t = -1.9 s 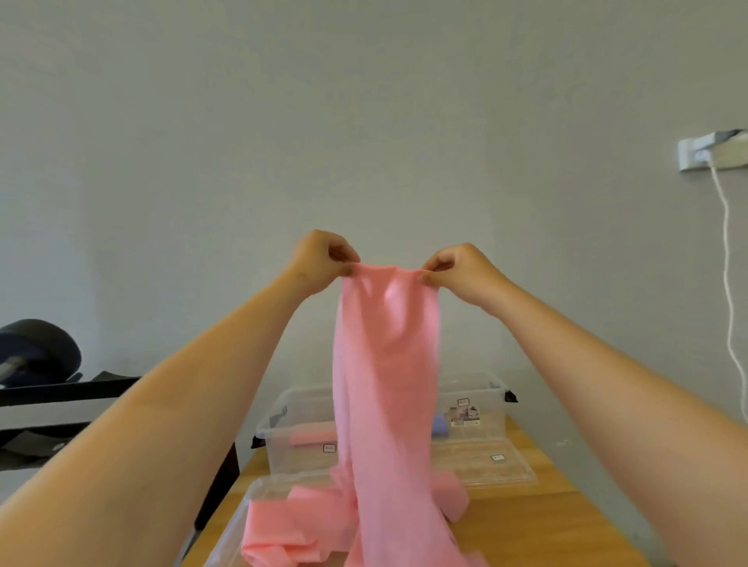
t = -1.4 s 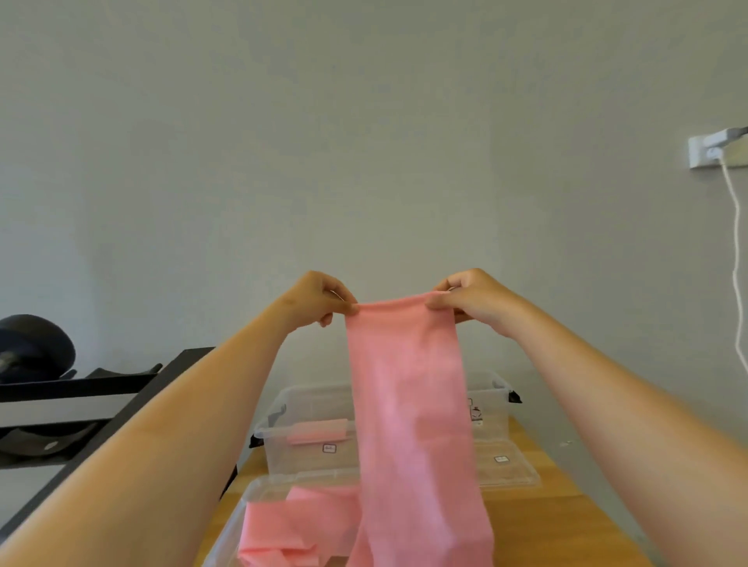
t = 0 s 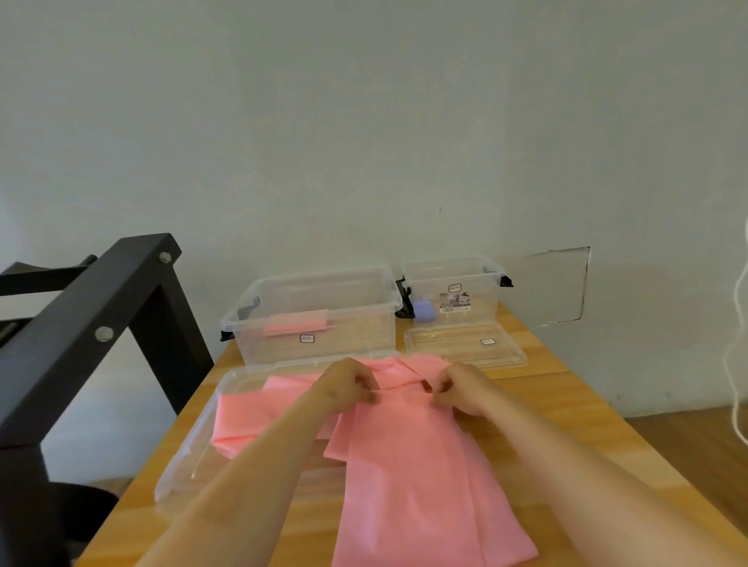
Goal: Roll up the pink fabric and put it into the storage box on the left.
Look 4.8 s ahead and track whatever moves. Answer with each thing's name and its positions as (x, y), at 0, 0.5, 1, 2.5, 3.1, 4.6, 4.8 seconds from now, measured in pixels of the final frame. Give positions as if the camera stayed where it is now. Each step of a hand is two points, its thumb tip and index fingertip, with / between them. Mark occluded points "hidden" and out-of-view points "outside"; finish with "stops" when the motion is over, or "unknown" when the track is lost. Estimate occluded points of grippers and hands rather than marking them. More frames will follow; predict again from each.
pink fabric strip: (407, 477) (393, 373) (387, 368) (402, 446) (400, 382) (429, 472) (431, 466)
left hand: (377, 401)/(377, 396) (358, 284)/(361, 288) (331, 263)/(333, 259) (372, 375)/(375, 376) (353, 311)/(359, 311) (394, 397)/(385, 378) (400, 389)/(390, 379)
right hand: (432, 403)/(434, 404) (427, 288)/(433, 299) (421, 270)/(420, 267) (427, 379)/(425, 384) (420, 305)/(414, 305) (428, 409)/(441, 386) (433, 402)/(451, 378)

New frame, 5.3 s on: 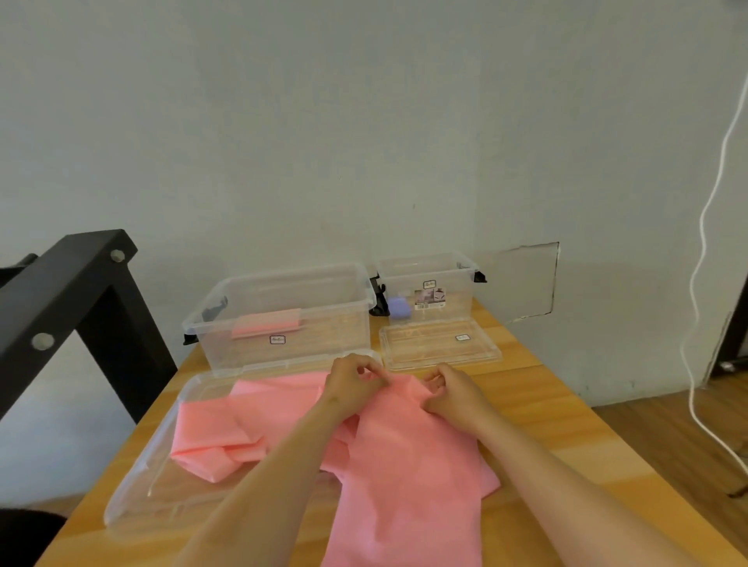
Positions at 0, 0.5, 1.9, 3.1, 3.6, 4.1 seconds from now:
pink fabric strip: (407, 474) (399, 424) (376, 472) (376, 478) (371, 470) (374, 467)
left hand: (385, 381)/(388, 380) (325, 300)/(313, 292) (307, 401)/(314, 397) (311, 415)/(309, 400) (308, 412)/(307, 415) (304, 418)/(314, 413)
right hand: (420, 405)/(422, 385) (392, 306)/(387, 311) (397, 394)/(392, 388) (391, 403)/(389, 388) (391, 394)/(395, 396) (407, 396)/(401, 395)

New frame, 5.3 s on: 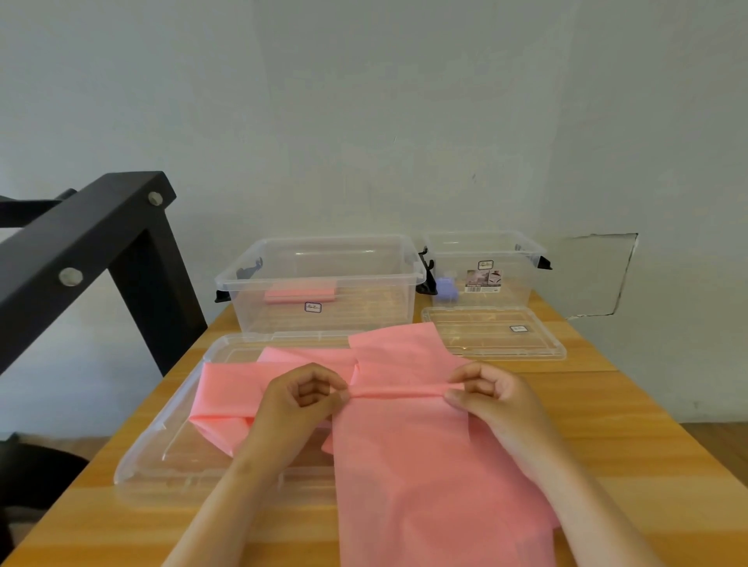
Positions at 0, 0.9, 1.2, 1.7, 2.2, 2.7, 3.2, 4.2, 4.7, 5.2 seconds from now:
left hand: (347, 397)/(345, 389) (345, 384)/(343, 371) (346, 390)/(346, 379) (324, 364)/(346, 376) (345, 387)/(345, 384) (344, 387)/(348, 381) (348, 391)/(349, 386) (353, 388)/(352, 382) (351, 385)/(353, 382) (355, 386)/(358, 388)
right hand: (442, 393)/(445, 384) (444, 385)/(443, 378) (448, 380)/(445, 379) (455, 375)/(452, 377) (451, 383)/(451, 378) (446, 387)/(450, 379) (455, 389)/(449, 382) (443, 387)/(447, 374) (443, 389)/(450, 380) (447, 377)/(467, 375)

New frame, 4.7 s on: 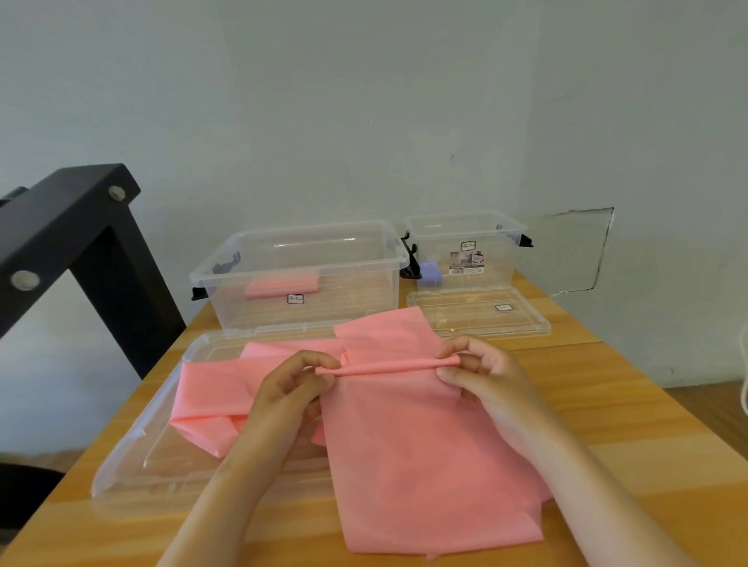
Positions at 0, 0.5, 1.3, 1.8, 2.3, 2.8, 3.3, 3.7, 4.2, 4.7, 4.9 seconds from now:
pink fabric strip: (416, 447) (417, 448) (412, 444) (415, 442) (413, 437) (413, 436) (412, 433) (411, 428) (412, 423) (405, 422) (406, 420)
right hand: (431, 371)/(438, 361) (435, 359)/(456, 355) (422, 373)/(425, 360) (432, 375)/(432, 364) (429, 368)/(427, 362) (430, 372)/(426, 360) (425, 370)/(429, 366) (427, 367)/(427, 361) (433, 369)/(429, 356) (432, 362)/(431, 356) (432, 362)/(437, 345)

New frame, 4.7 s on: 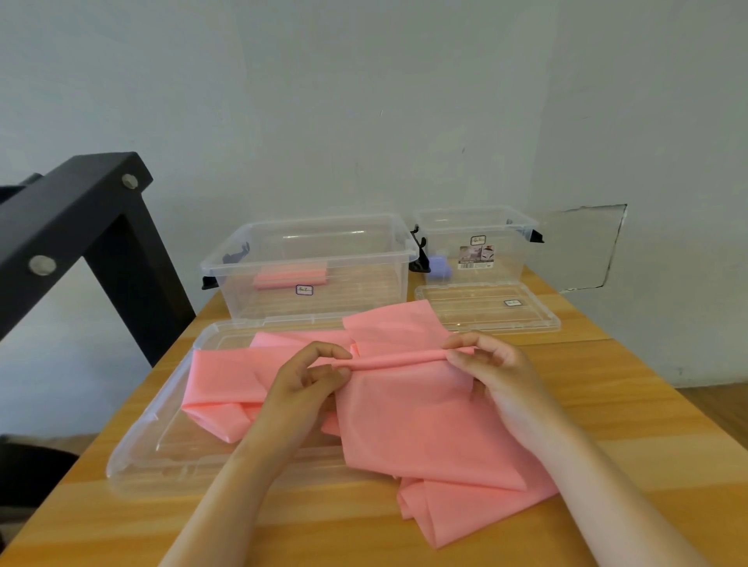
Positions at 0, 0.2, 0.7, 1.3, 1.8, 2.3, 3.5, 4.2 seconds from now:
pink fabric strip: (415, 413) (415, 411) (410, 407) (407, 406) (406, 415) (405, 410) (405, 401) (404, 398)
right hand: (442, 355)/(442, 348) (443, 354)/(447, 338) (447, 349)/(450, 339) (446, 352)/(452, 345) (421, 378)/(420, 360) (427, 370)/(428, 376) (430, 363)/(437, 350) (432, 357)/(437, 353)

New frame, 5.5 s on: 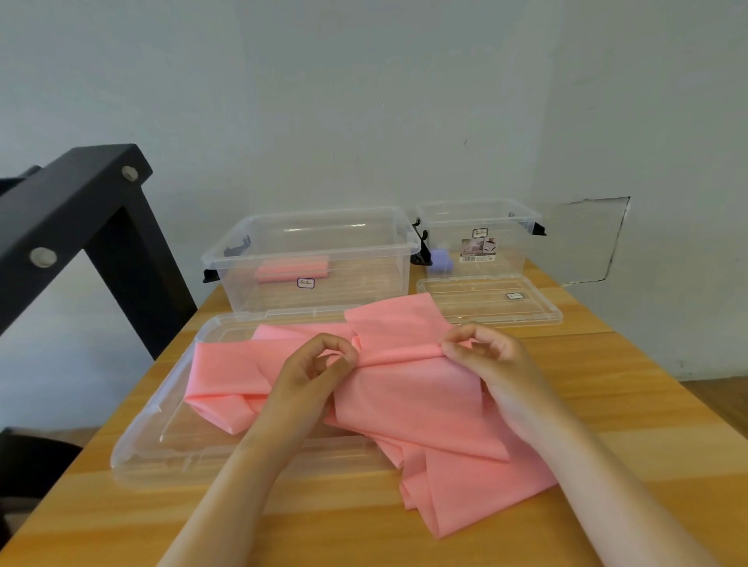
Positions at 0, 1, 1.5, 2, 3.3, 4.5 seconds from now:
pink fabric strip: (409, 392) (406, 378) (408, 381) (408, 377) (404, 376) (403, 380)
left hand: (352, 353)/(354, 361) (353, 351)/(358, 347) (354, 361)/(351, 350) (357, 359)/(356, 355) (344, 347)/(352, 353) (340, 342)/(347, 330)
right hand: (431, 350)/(441, 345) (438, 352)/(434, 340) (434, 357)/(432, 340) (435, 361)/(435, 348) (439, 343)/(455, 344) (444, 337)/(452, 328)

